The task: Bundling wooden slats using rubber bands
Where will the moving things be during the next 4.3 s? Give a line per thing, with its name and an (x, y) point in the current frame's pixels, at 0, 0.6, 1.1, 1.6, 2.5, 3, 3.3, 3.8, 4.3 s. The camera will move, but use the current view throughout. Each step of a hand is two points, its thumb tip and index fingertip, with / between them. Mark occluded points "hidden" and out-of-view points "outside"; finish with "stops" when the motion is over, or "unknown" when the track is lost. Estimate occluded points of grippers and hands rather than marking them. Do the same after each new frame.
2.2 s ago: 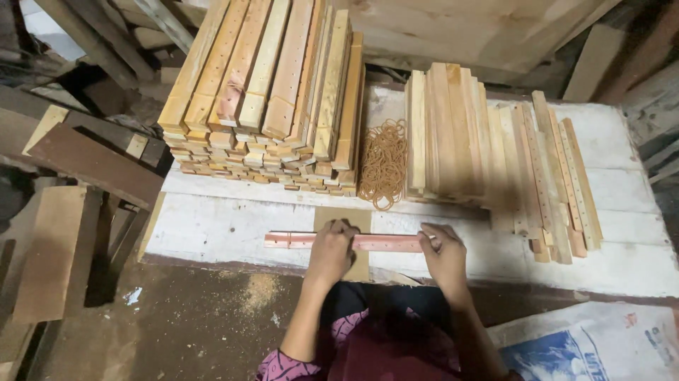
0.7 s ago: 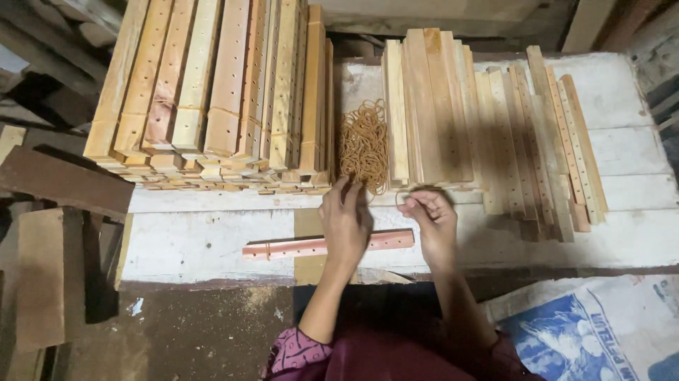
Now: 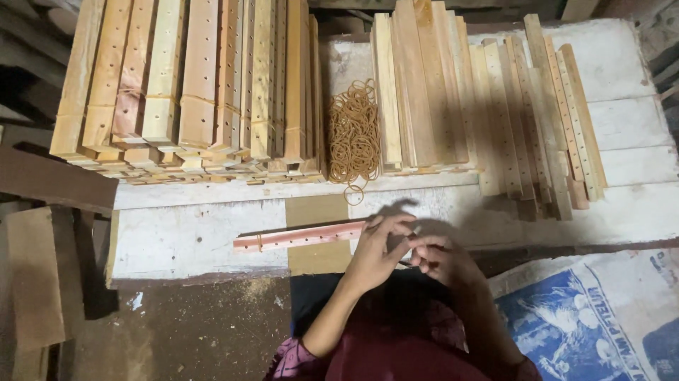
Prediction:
pink drilled wooden slat bundle: (321, 234) (324, 238) (329, 237) (336, 224) (344, 244) (339, 242) (339, 247) (271, 264) (35, 73)
tan rubber band: (413, 241) (412, 234) (393, 236) (411, 233) (405, 230) (403, 237) (357, 222) (254, 189) (96, 137)
left hand: (413, 240)/(412, 227) (385, 245)/(375, 223) (387, 239)/(382, 215) (398, 215)/(384, 195) (397, 242)/(394, 225) (395, 249)/(393, 234) (387, 272)/(401, 256) (364, 298)/(365, 283) (67, 96)/(36, 55)
right hand: (417, 249)/(414, 246) (397, 252)/(401, 218) (383, 249)/(397, 223) (454, 247)/(445, 248) (409, 243)/(404, 222) (402, 249)/(397, 231) (407, 266)/(410, 265) (395, 291)/(366, 264) (93, 139)/(98, 97)

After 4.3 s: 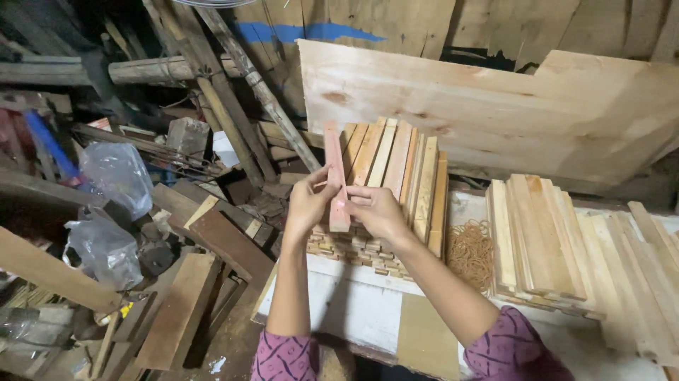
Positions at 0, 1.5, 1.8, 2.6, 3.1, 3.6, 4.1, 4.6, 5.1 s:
pink drilled wooden slat bundle: (335, 175) (351, 161) (335, 176) stops
pale drilled wooden slat bundle: hidden hidden hidden (673, 283) (664, 282) (675, 281) (662, 277) (643, 280) (590, 362)
left hand: (340, 187)/(331, 168) (346, 175)/(345, 162) (365, 175)/(364, 160) (667, 368)/(675, 343) (656, 352)/(655, 326) (657, 350)/(657, 340) (658, 349)/(641, 316) (654, 356)/(633, 347) outside/(518, 362)
right hand: (344, 209)/(348, 191) (350, 190)/(356, 175) (388, 219)/(388, 190) outside (655, 359)/outside (676, 359)/outside (669, 349)/outside (659, 376)/(664, 362) (648, 374)/(671, 360)

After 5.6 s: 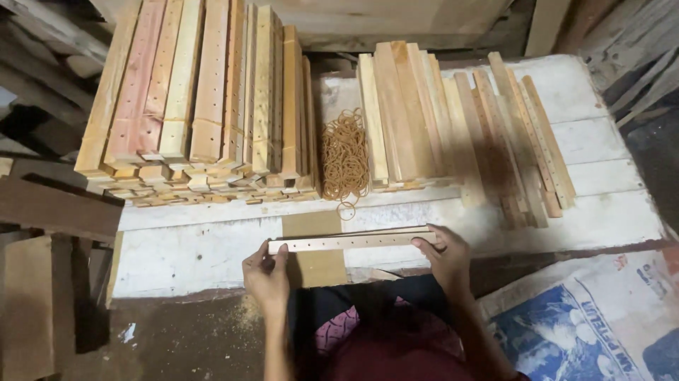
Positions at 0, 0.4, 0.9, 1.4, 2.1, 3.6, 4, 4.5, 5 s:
pale drilled wooden slat bundle: (353, 241) (349, 244) (349, 244) (346, 243) (339, 243) (318, 241) (318, 241) (318, 241) (326, 239)
tan rubber band: hidden hidden hidden hidden hidden (345, 206) (343, 204) (375, 232) (435, 239)
left hand: (286, 250)/(269, 244) (279, 254)/(265, 247) (265, 260)/(264, 247) (265, 263)/(266, 248) (262, 264)/(259, 247) (334, 221)/(336, 214) (340, 215)/(334, 203) (369, 226)/(365, 220) (384, 243)/(377, 218)
right hand: (415, 243)/(428, 228) (419, 246)/(430, 232) (421, 243)/(431, 230) (418, 244)/(429, 231) (411, 241)/(425, 231) (352, 210)/(353, 206) (352, 206)/(352, 202) (391, 233)/(384, 223) (412, 245)/(419, 219)

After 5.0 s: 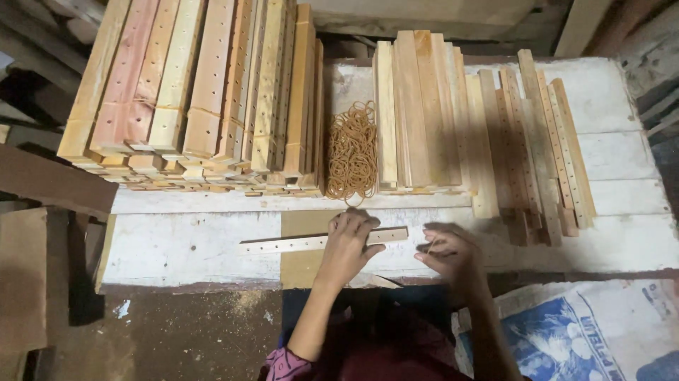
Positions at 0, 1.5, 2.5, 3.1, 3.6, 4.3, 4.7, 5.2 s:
tan rubber band: (437, 249) (389, 228) (391, 240) (385, 243) (382, 216) (390, 235) (387, 239) hidden
left hand: (384, 249)/(379, 223) (386, 236)/(378, 218) (386, 255)/(381, 235) (384, 253)/(380, 230) (381, 231)/(377, 210) (392, 246)/(391, 226) (391, 255)/(386, 222) (263, 267)/(255, 238)
right hand: (413, 253)/(422, 226) (429, 234)/(415, 231) (385, 234)/(372, 215) (405, 240)/(377, 223) (381, 254)/(383, 245) (396, 241)/(403, 219) (393, 245)/(399, 226) (387, 251)/(381, 230)

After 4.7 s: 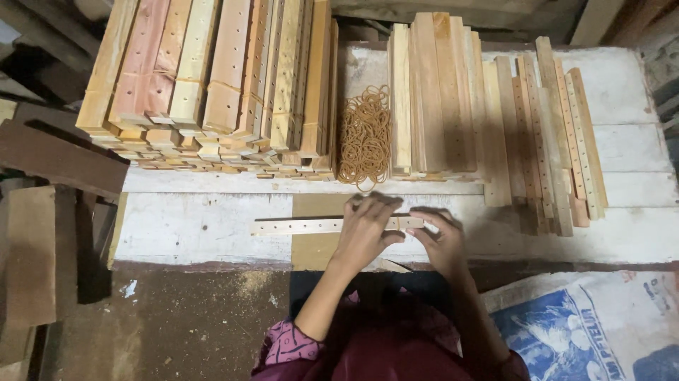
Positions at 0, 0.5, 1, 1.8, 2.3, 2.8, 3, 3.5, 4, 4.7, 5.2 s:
pale drilled wooden slat bundle: (338, 225) (336, 227) (331, 229) (350, 232) (366, 232) (335, 216) (331, 220) (329, 222) (326, 219) (325, 223) (339, 221)
tan rubber band: (399, 223) hidden hidden hidden (292, 266) (270, 222) stops
tan rubber band: hidden hidden hidden hidden hidden hidden hidden (363, 180) (359, 185) (398, 213) (401, 219)
left hand: (402, 240)/(399, 207) (275, 246)/(268, 217) (266, 237)/(262, 226) (365, 256)/(360, 244) (363, 245)/(368, 224) (338, 224)/(344, 209) (373, 229)/(373, 209) (377, 229)/(374, 213) (359, 205)/(352, 184) (383, 230)/(378, 202) (385, 227)/(381, 209)
right hand: (404, 230)/(410, 211) (397, 236)/(392, 215) (396, 235)/(392, 218) (388, 264)/(385, 242) (476, 217)/(466, 204) (415, 219)/(418, 205) (413, 218)/(414, 206) (369, 174)/(364, 168) (365, 179)/(363, 175) (397, 202)/(403, 197) (391, 229)/(395, 215)

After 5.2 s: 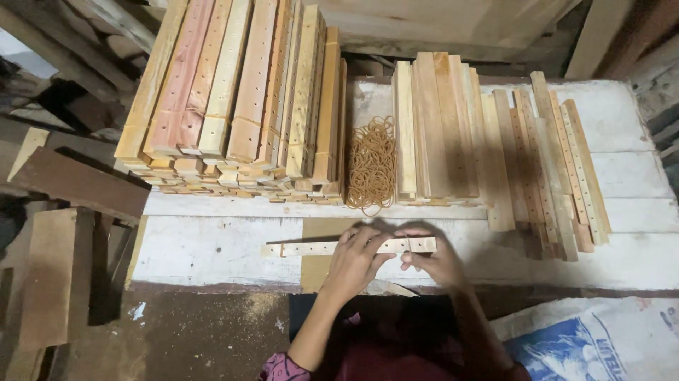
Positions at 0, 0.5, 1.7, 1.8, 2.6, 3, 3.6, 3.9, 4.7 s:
pale drilled wooden slat bundle: (349, 248) (344, 234) (347, 264) (346, 260) (349, 251) (346, 251) (344, 253) (346, 253) (273, 249)
tan rubber band: (282, 250) (278, 249) (278, 256) (276, 254) (287, 253) (288, 251) (284, 254) (285, 252) (167, 207)
tan rubber band: (408, 246) (407, 237) (401, 264) (401, 254) (406, 251) (405, 252) (402, 254) (402, 253) hidden
left hand: (393, 254)/(389, 236) (386, 233)/(379, 217) (393, 278)/(392, 259) (391, 274)/(390, 255) (396, 260)/(393, 242) (393, 262)/(389, 243) (390, 266)/(387, 250) (386, 264)/(386, 247) (313, 285)/(304, 274)
right hand: (400, 255)/(402, 242) (445, 264)/(428, 242) (394, 249)/(383, 240) (411, 245)/(389, 232) (410, 261)/(402, 239) (400, 261)/(393, 245) (400, 264)/(394, 249) (400, 263)/(395, 245) (354, 268)/(336, 254)

